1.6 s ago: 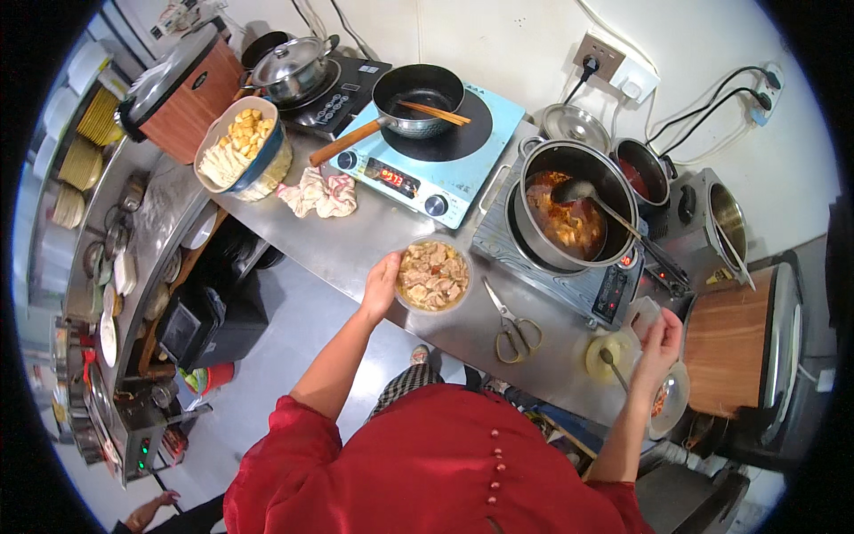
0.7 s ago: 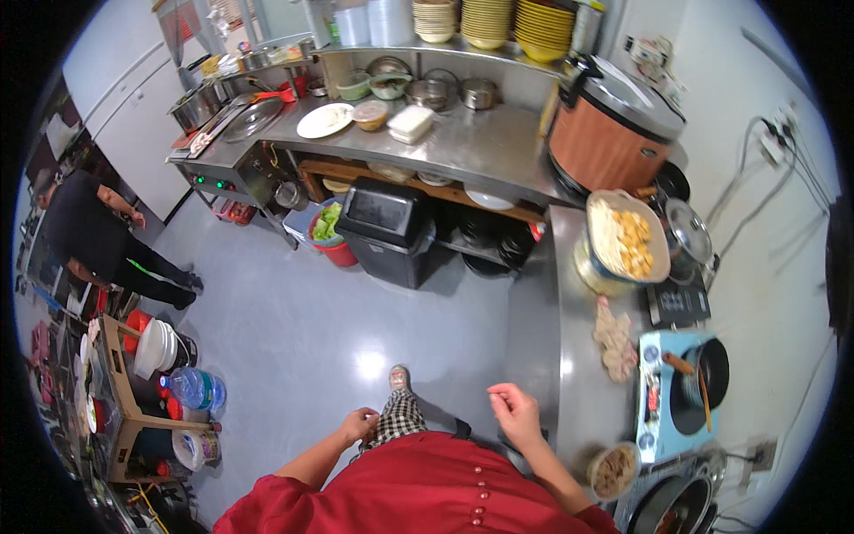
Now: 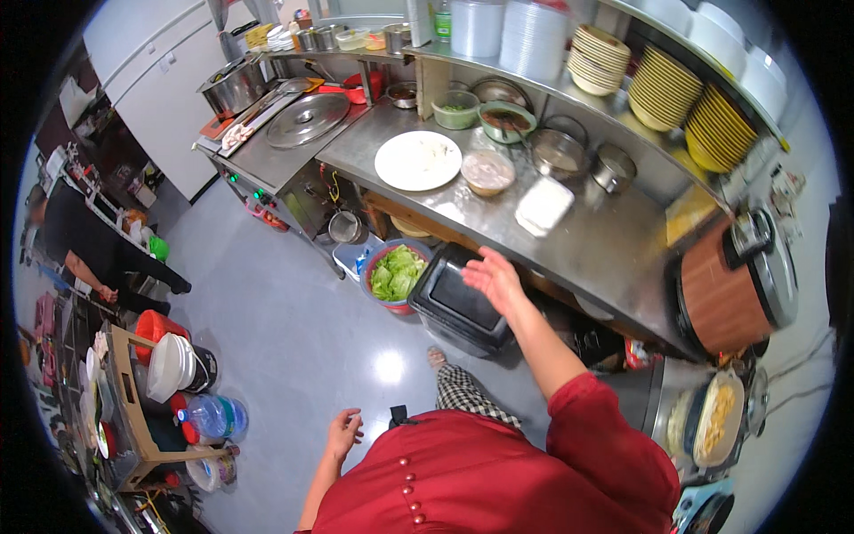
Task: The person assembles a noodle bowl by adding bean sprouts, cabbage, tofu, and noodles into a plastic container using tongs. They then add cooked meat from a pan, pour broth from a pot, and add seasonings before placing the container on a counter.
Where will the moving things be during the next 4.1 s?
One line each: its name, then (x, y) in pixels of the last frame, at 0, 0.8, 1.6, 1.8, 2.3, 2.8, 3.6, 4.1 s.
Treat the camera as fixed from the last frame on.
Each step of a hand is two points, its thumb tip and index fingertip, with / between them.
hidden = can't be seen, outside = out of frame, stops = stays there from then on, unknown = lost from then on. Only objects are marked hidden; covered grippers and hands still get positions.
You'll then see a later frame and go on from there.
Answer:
left hand: (359, 418)/(359, 411) (341, 336)/(343, 335) (348, 344)/(352, 344) (353, 392)/(356, 394) (319, 443)/(321, 443) (268, 475)/(272, 474) outside (161, 532)/(163, 530)
right hand: (484, 257)/(482, 248) (507, 200)/(508, 200) (428, 299)/(432, 305) (408, 293)/(410, 295) (327, 324)/(331, 324) (239, 364)/(244, 363) (99, 419)/(101, 417) (97, 377)/(99, 372)

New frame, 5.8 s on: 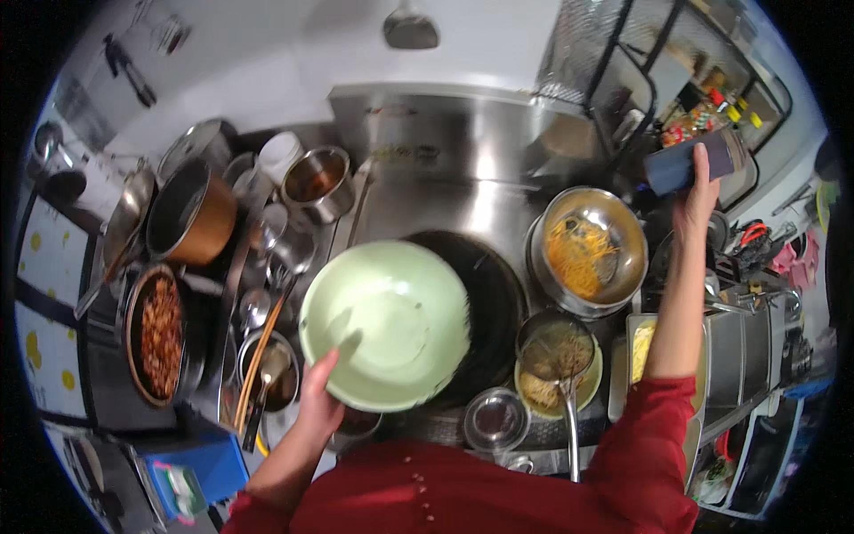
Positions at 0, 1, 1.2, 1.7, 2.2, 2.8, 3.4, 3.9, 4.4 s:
pale green enamel bowl: (386, 324) (268, 378) (330, 346) (518, 274) (368, 282) (112, 303) (133, 257) (176, 262) (183, 258)
dark sauce squeeze bottle: (694, 160) (396, 302) (443, 294) (605, 235) (689, 133) (661, 137) stops
left hand: (330, 354)/(337, 332) (287, 351)/(302, 325) (323, 326)/(332, 299) (412, 273)/(424, 260) (338, 327)/(354, 315) (238, 389)/(251, 374) (245, 380)/(267, 373) (257, 390)/(281, 388) (259, 389)/(275, 382)
right hand: (685, 148)/(682, 142) (428, 322)/(394, 278) (471, 313)/(442, 271) (593, 265)/(621, 218) (672, 127)/(691, 134) (290, 161)/(289, 158) (303, 154)/(308, 149) (305, 156)/(301, 163) (289, 146)/(291, 146)

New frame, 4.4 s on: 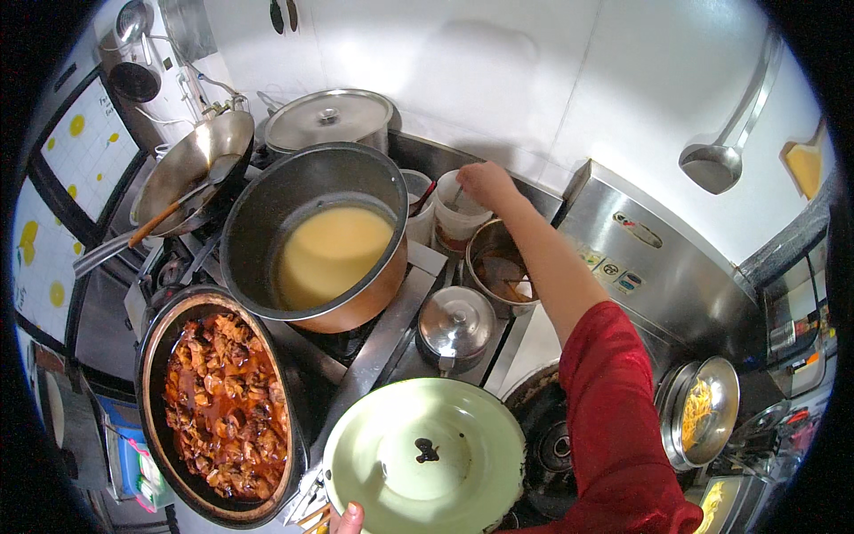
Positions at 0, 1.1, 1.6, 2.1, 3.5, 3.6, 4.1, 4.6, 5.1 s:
pale green enamel bowl: (424, 459) (429, 416) (434, 430) (443, 425) hidden hidden hidden hidden hidden
long metal seasoning spoon: (458, 195) (504, 230) (519, 359) (518, 216) hidden hidden hidden hidden hidden
left hand: (353, 502)/(366, 485) (354, 455)/(368, 424) (342, 481)/(366, 435) (365, 470)/(375, 435) unknown
right hand: (462, 186)/(461, 185) (565, 185)/(549, 201) (602, 284)/(574, 307) (581, 207)/(562, 212) outside outside outside unknown

